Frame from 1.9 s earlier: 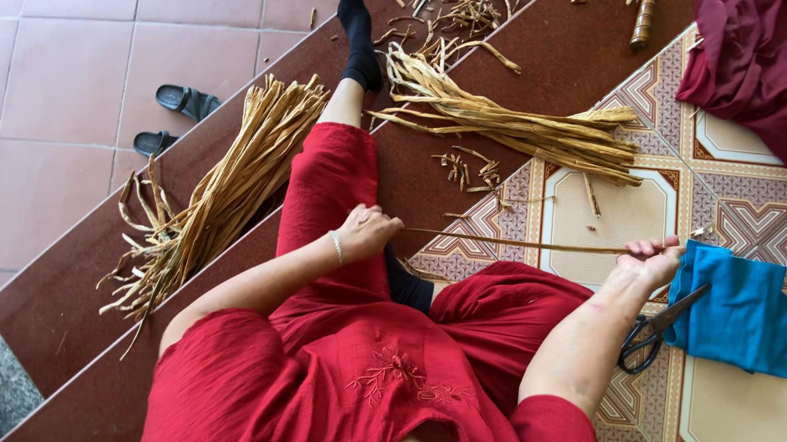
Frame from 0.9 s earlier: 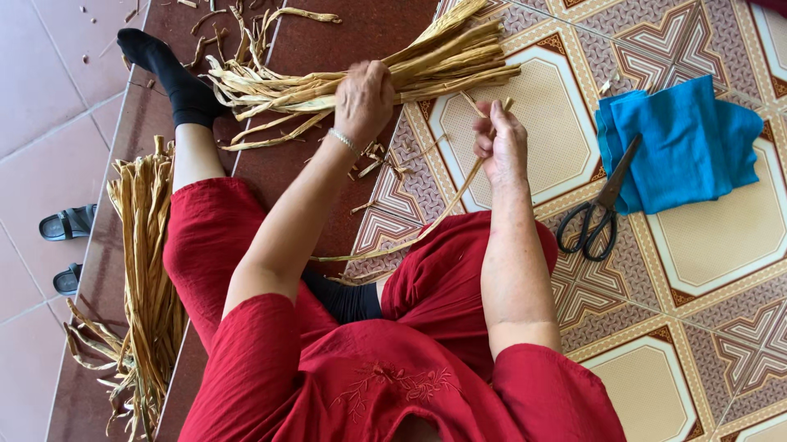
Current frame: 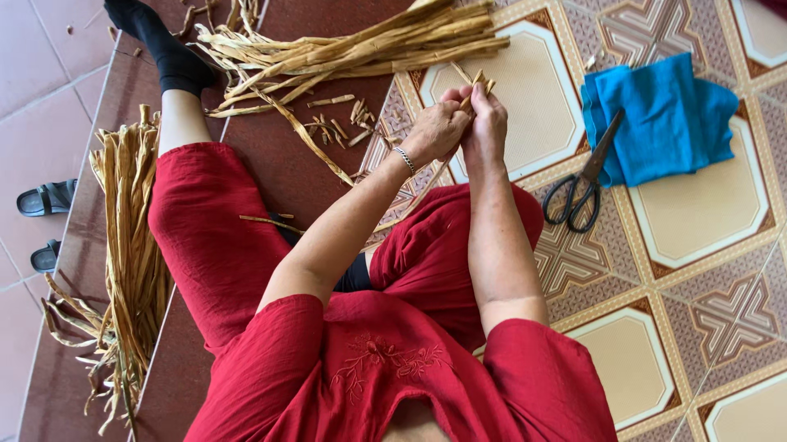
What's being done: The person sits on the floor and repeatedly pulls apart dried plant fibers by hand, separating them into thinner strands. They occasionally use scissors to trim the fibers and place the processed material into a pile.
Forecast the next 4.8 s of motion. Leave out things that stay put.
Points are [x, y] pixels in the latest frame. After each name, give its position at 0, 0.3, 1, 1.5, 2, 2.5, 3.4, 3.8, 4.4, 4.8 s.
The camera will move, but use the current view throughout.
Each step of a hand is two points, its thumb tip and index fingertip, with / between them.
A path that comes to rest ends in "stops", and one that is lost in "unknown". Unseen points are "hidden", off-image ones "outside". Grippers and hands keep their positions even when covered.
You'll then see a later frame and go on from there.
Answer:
small bunch of dried fiber strands: [412, 206] [397, 202] [437, 195] [431, 201] [443, 163] [406, 199] [384, 188] [378, 182] [413, 186] [408, 178]
left hand: [462, 114]/[460, 126] [449, 159]/[447, 168] [335, 312]/[325, 312] [289, 362]/[277, 359] [291, 173]/[281, 142] [379, 49]/[373, 48] [452, 93]/[454, 108] [452, 123]/[450, 131] [407, 216]/[402, 217] [349, 294]/[338, 296]
right hand: [482, 85]/[467, 90] [515, 93]/[504, 93] [576, 94]/[575, 95] [579, 102]/[575, 100] [583, 83]/[565, 81] [484, 73]/[473, 77] [463, 69]/[453, 75] [503, 67]/[491, 69] [545, 86]/[534, 86] [564, 84]/[554, 84]

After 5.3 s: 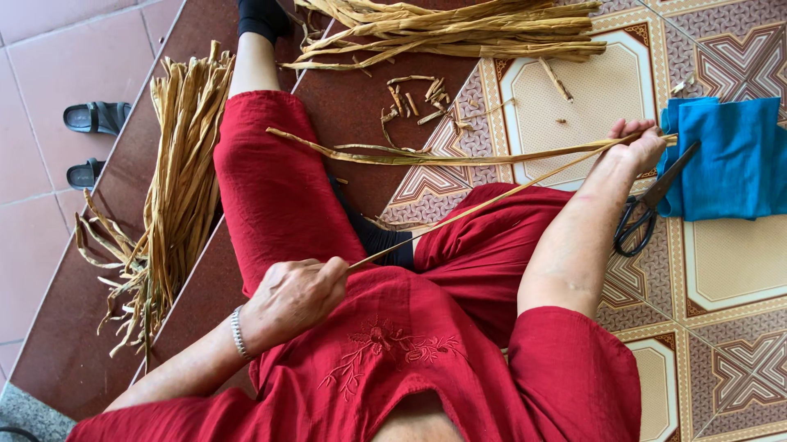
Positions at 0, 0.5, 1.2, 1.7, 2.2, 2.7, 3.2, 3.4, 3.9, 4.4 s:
small bunch of dried fiber strands: [480, 160] [497, 158] [450, 159] [460, 161] [428, 162] [472, 159] [468, 168] [468, 170] [490, 141] [477, 185]
left hand: [342, 281]/[334, 277] [410, 87]/[412, 55] [491, 84]/[492, 90] [546, 90]/[545, 101] [525, 132]/[520, 152] [467, 194]/[458, 199] [397, 264]/[388, 259] [374, 283]/[366, 283] [315, 158]/[318, 148] [474, 83]/[474, 70]
right hand: [663, 123]/[656, 120] [682, 98]/[662, 93] [592, 58]/[573, 53] [580, 65]/[571, 60] [606, 75]/[590, 73] [641, 97]/[630, 96] [646, 96]/[642, 103] [665, 110]/[655, 112] [721, 109]/[698, 105] [655, 101]/[643, 112]

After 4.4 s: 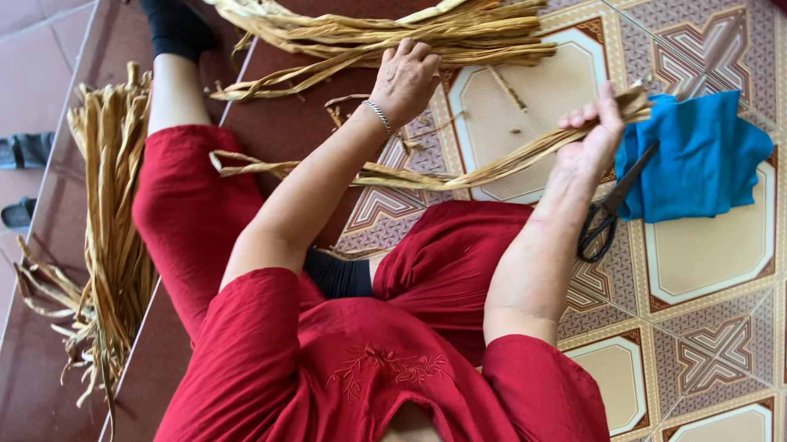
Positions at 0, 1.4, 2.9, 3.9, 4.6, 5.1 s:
small bunch of dried fiber strands: [449, 182] [413, 184] [437, 155] [411, 153] [401, 198] [429, 222]
left hand: [434, 80]/[433, 66] [480, 101]/[473, 95] [392, 255]/[388, 254] [207, 255]/[201, 260] [517, 182]/[515, 156] [521, 175]/[541, 160]
right hand: [616, 85]/[606, 96] [497, 81]/[501, 89] [618, 69]/[611, 69] [643, 80]/[623, 85] [570, 134]/[560, 124] [588, 138]/[544, 122]

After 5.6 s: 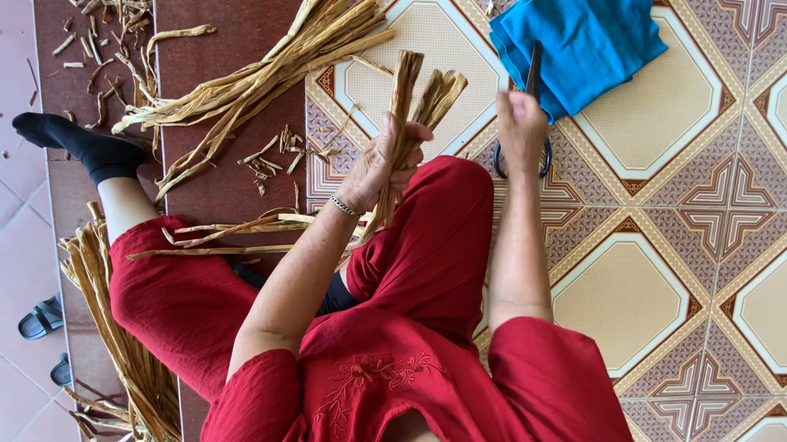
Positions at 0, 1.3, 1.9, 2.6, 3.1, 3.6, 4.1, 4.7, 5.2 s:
black-handled scissors: [530, 104] [448, 171] [429, 189] [449, 180] [445, 191] [449, 189] [443, 189] [447, 192] [434, 193]
left hand: [389, 117]/[427, 139] [395, 117]/[400, 110] [402, 127]/[410, 126] [409, 146]/[415, 147] [404, 162]/[398, 123] [401, 141]/[401, 131] [402, 144]/[398, 134] [394, 139]/[391, 131] [393, 138]/[400, 142]
right hand: [501, 97]/[505, 100] [461, 199]/[451, 149] [439, 218]/[421, 170] [452, 209]/[437, 169] [461, 217]/[435, 179] [467, 230]/[441, 167] [454, 224]/[439, 171] [449, 238]/[446, 171] [446, 233]/[435, 170]

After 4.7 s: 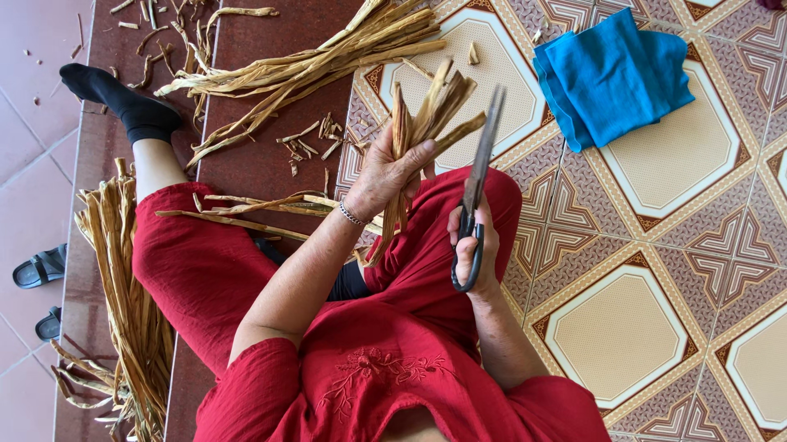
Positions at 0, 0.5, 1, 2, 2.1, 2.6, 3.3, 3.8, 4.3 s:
black-handled scissors: [473, 196] [461, 195] [462, 193] [460, 181] [458, 181] [571, 143] [465, 177] [454, 175] [455, 173]
small bunch of dried fiber strands: [392, 215] [392, 216] [392, 219] [386, 227] [386, 227] [375, 213] [381, 204] [382, 208] [385, 212]
left hand: [428, 142]/[425, 136] [427, 142]/[432, 147] [429, 148]/[431, 155] [435, 155]/[433, 142] [435, 156]/[434, 139] [407, 144]/[408, 151] [407, 146]/[408, 130] [407, 149]/[408, 139] [415, 156]/[417, 147]
right hand: [466, 242]/[471, 182] [465, 237]/[461, 179] [466, 220]/[448, 189] [463, 212]/[452, 174] [462, 208]/[446, 181] [556, 152]/[556, 156] [484, 214]/[458, 166] [458, 211]/[453, 162] [464, 211]/[449, 163]

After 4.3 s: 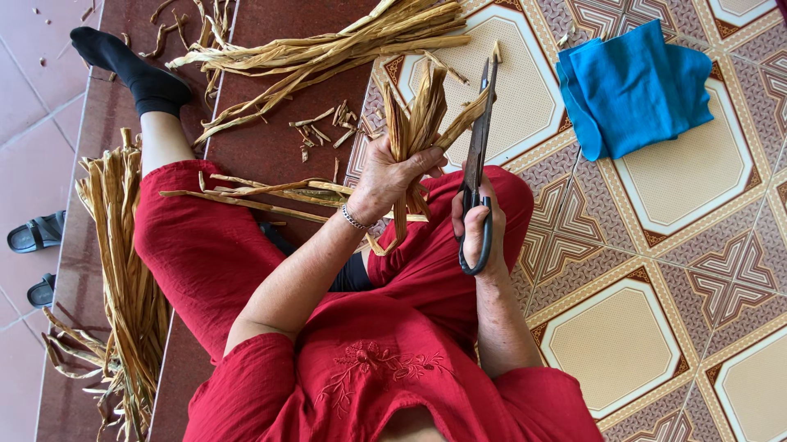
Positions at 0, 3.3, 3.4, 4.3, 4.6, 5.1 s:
black-handled scissors: [475, 174] [504, 168] stops
small bunch of dried fiber strands: [400, 206] [106, 302] hidden hidden hidden hidden
large bundle of dried fibers: [314, 52] [314, 52] [314, 52] [280, 91] [274, 95] [274, 95]
left hand: [437, 153]/[438, 144] [130, 180]/[96, 185] unknown
right hand: [482, 214]/[469, 164] [377, 124]/[378, 114] [370, 119]/[372, 110] [388, 84]/[390, 85] [395, 65]/[378, 72] [369, 83]/[362, 86]

